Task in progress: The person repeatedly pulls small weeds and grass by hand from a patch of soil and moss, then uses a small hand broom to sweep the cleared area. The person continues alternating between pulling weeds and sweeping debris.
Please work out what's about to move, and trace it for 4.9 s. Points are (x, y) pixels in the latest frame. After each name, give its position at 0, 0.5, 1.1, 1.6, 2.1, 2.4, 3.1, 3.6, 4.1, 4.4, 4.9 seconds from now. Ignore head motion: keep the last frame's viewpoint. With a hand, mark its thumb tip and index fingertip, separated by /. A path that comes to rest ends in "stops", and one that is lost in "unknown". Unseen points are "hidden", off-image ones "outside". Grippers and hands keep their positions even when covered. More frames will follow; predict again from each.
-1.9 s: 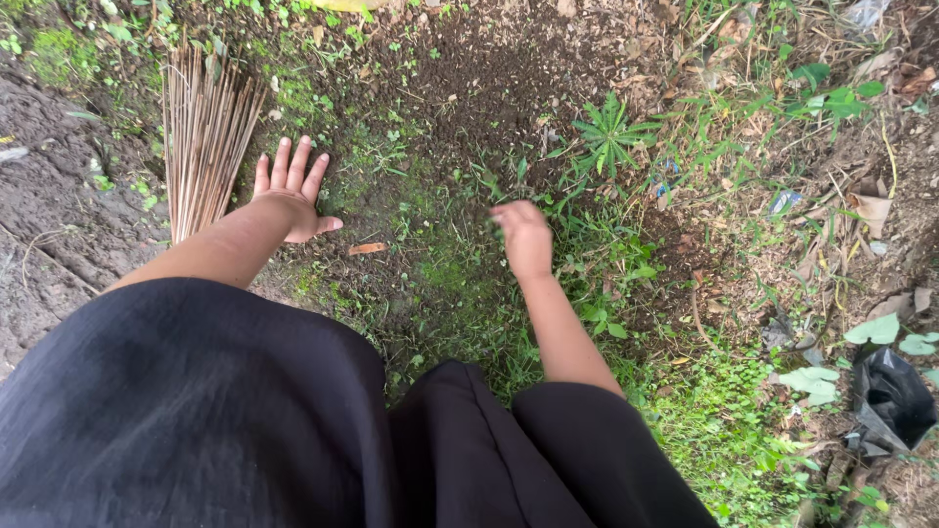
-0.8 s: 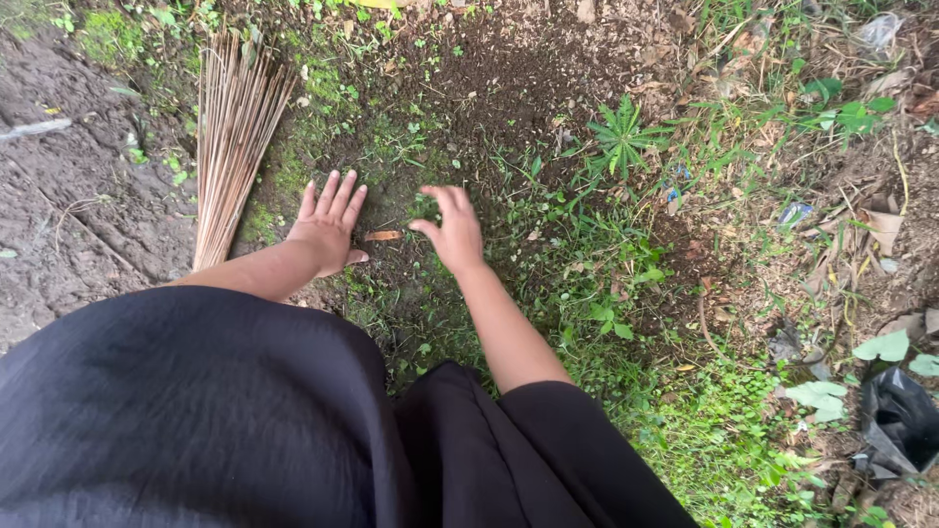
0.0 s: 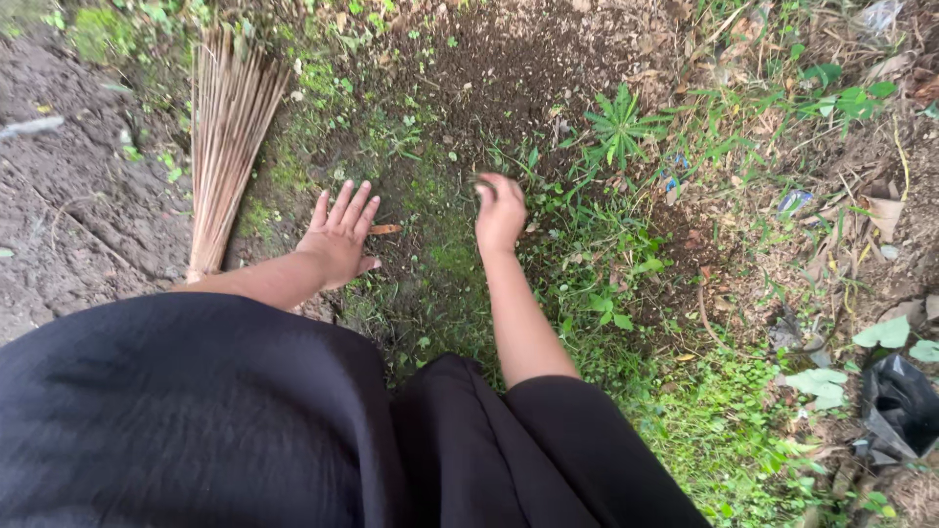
left hand: (380, 261)/(375, 198) (379, 262)/(375, 202) (378, 262)/(376, 203) (359, 263)/(362, 204) (345, 288)/(342, 232) (352, 294)/(349, 241) (354, 293)/(353, 241) (350, 292)/(351, 242) (355, 293)/(354, 241) stops
right hand: (480, 187)/(481, 180) (487, 201)/(488, 195) (466, 245)/(473, 237) (454, 247)/(460, 224) (426, 224)/(429, 212) (403, 232)/(404, 223) (448, 257)/(446, 256) (411, 231)/(413, 233) (455, 232)/(456, 227) (435, 275)/(442, 268) (489, 248)/(506, 244)

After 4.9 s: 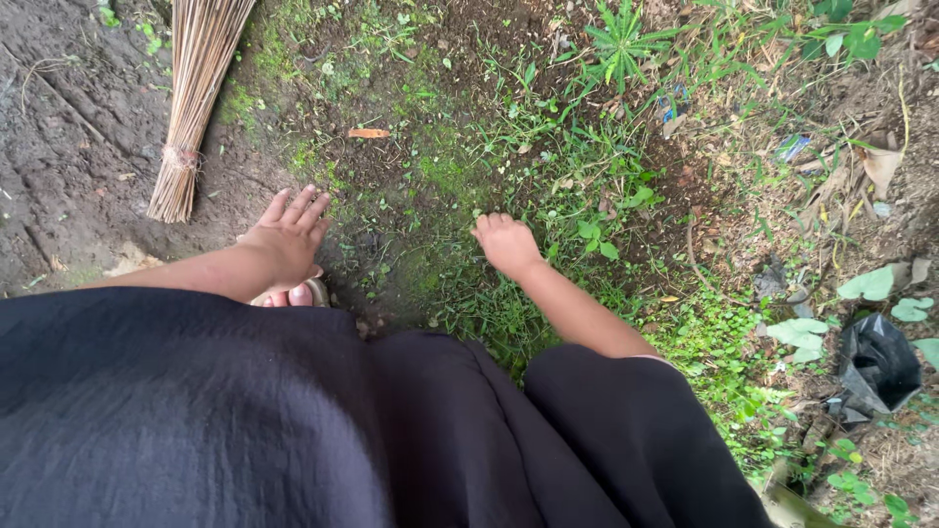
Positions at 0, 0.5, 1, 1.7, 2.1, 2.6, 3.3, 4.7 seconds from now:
left hand: (323, 272)/(328, 220) (323, 271)/(331, 217) (327, 267)/(338, 216) (334, 261)/(343, 211) (332, 263)/(343, 211) (333, 260)/(343, 208) (332, 258)/(343, 208) (254, 175)/(223, 96)
right hand: (468, 233)/(487, 228) (448, 239)/(460, 240) (439, 265)/(454, 270) (459, 209)/(469, 215) (425, 227)/(434, 226) (420, 263)/(434, 262) (449, 182)/(451, 183) (508, 137)/(510, 123)

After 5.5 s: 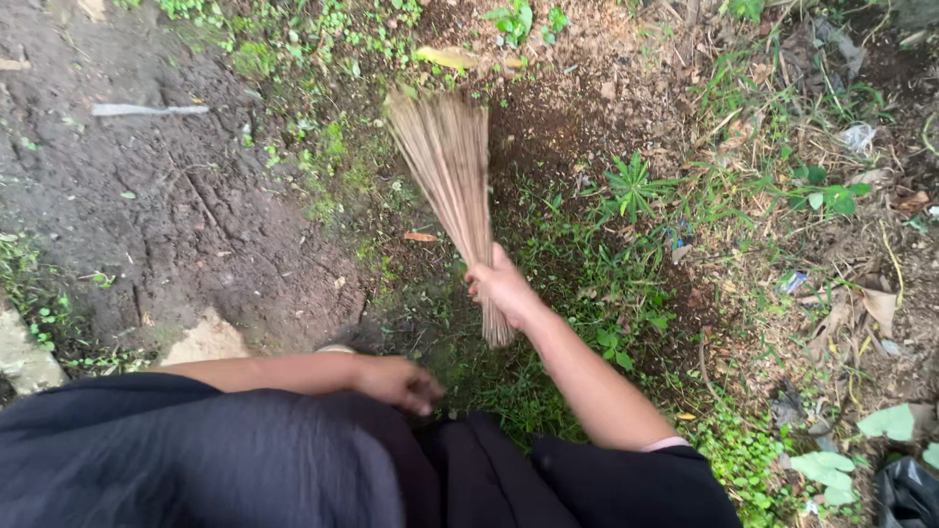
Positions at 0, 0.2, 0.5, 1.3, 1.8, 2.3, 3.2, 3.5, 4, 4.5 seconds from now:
stick hand broom: (458, 198) (414, 280) (541, 212) (616, 298) (549, 305) (459, 309) (634, 177) (506, 246) (532, 257) (665, 212)
left hand: (424, 412)/(437, 392) (402, 431)/(416, 406) (409, 414)/(422, 391) (394, 391)/(403, 387) (378, 385)/(396, 373) (389, 389)/(400, 381) (375, 401)/(386, 379) (378, 396)/(390, 373) (370, 377)/(379, 356) (392, 389)/(411, 367)
right hand: (467, 268)/(470, 246) (462, 317)/(458, 305) (583, 276)/(591, 253) (650, 304)/(665, 320) (582, 313)/(588, 310) (524, 326)/(522, 313) (659, 204)/(673, 186) (557, 259)/(546, 248) (595, 278)/(589, 265) (704, 276)/(725, 246)

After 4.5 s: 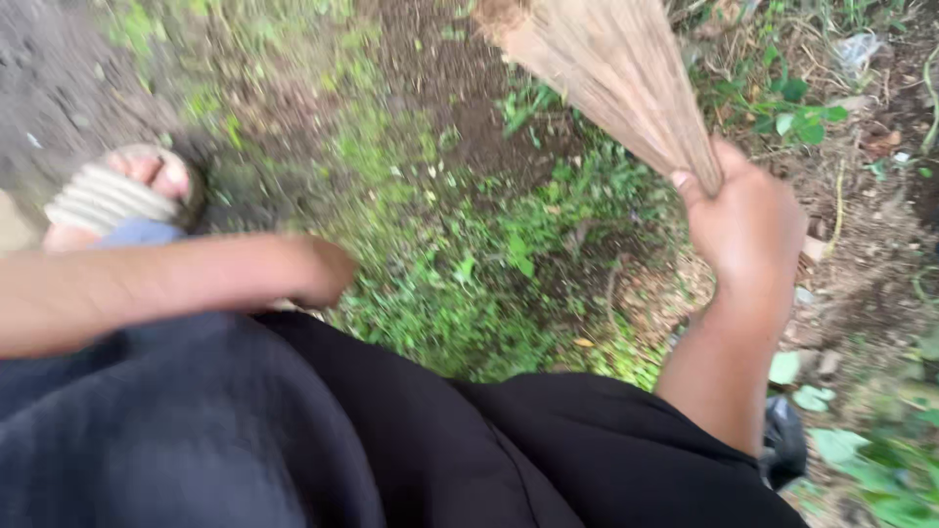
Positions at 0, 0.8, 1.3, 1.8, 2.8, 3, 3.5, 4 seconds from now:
stick hand broom: (638, 88) (717, 12) (627, 48) (396, 68) (301, 33) stops
left hand: (331, 305)/(353, 280) (360, 295)/(375, 288) (354, 270)/(362, 269) (335, 270)/(336, 265) (374, 114)/(363, 112) (375, 110)/(365, 112) (377, 110)/(362, 109) (375, 106)/(360, 105)
right hand: (675, 169)/(703, 133) (750, 103)/(749, 130) (644, 179)/(669, 148) (410, 173)/(434, 162) (542, 142)/(549, 141) (548, 116)/(574, 109) (581, 132)/(591, 134) (554, 94)/(563, 100)

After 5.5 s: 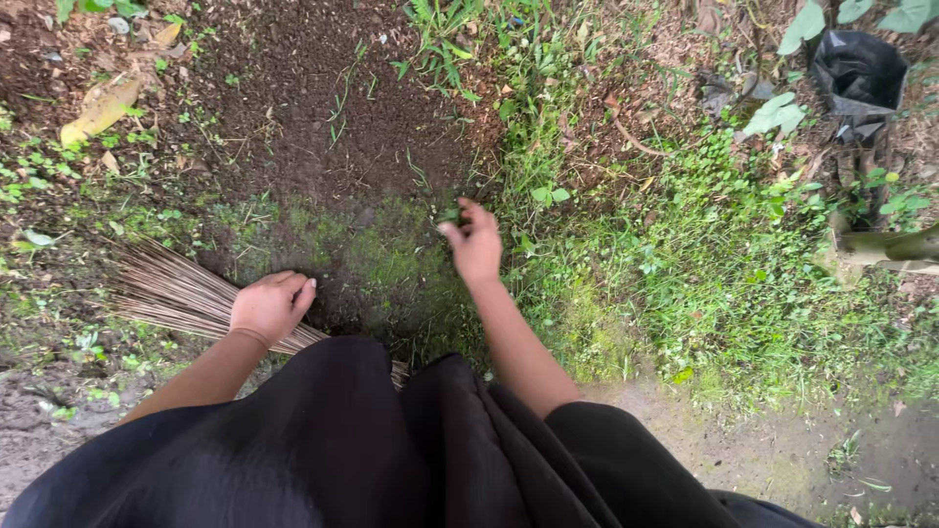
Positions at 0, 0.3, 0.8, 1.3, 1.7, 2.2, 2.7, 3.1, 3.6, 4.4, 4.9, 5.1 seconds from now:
left hand: (311, 281)/(302, 291) (310, 282)/(303, 290) (310, 282)/(302, 291) (311, 282)/(303, 291) (312, 282)/(305, 290) (309, 285)/(301, 292) (321, 274)/(316, 279) (369, 298)/(366, 251) (366, 310)/(359, 239) stops
right hand: (448, 228)/(461, 207) (484, 199)/(488, 196) (487, 211)/(492, 208) (476, 220)/(491, 207) (485, 234)/(496, 224) (472, 236)/(477, 229) (461, 267)/(474, 254) (508, 228)/(508, 225) (505, 233)/(506, 229) (524, 216)/(529, 213) (480, 241)/(492, 257) (470, 245)/(477, 255)

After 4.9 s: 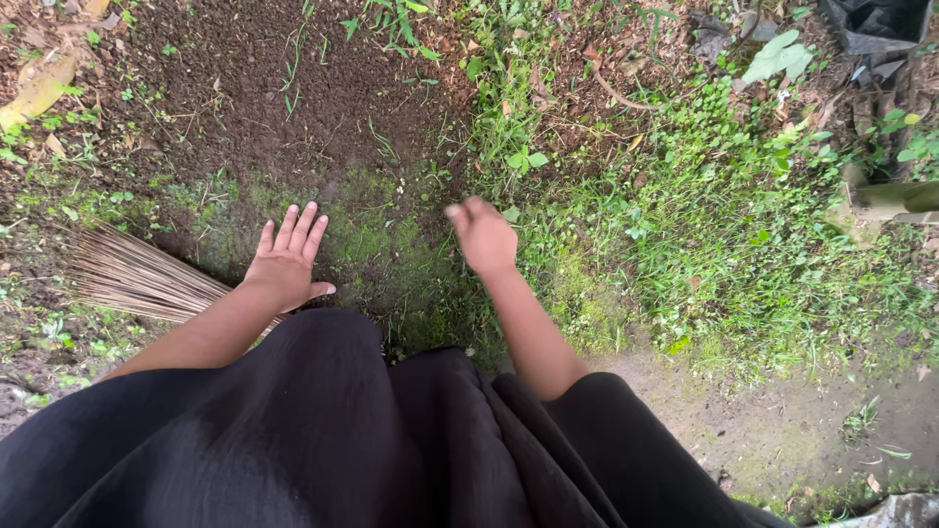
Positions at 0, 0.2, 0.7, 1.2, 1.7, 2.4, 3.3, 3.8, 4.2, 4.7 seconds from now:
left hand: (335, 289)/(321, 216) (334, 289)/(320, 215) (331, 289)/(315, 215) (328, 288)/(314, 216) (326, 285)/(314, 213) (348, 274)/(343, 217) (423, 333)/(438, 281) (420, 315)/(434, 263) (424, 307)/(438, 258) (431, 300)/(442, 253)
right hand: (452, 213)/(467, 229) (442, 217)/(452, 228) (451, 265)/(478, 275) (441, 250)/(458, 256) (476, 258)/(509, 252) (511, 194)/(514, 208) (480, 319)/(499, 299) (465, 329)/(484, 316) (507, 335)/(539, 324) (476, 319)/(490, 311)

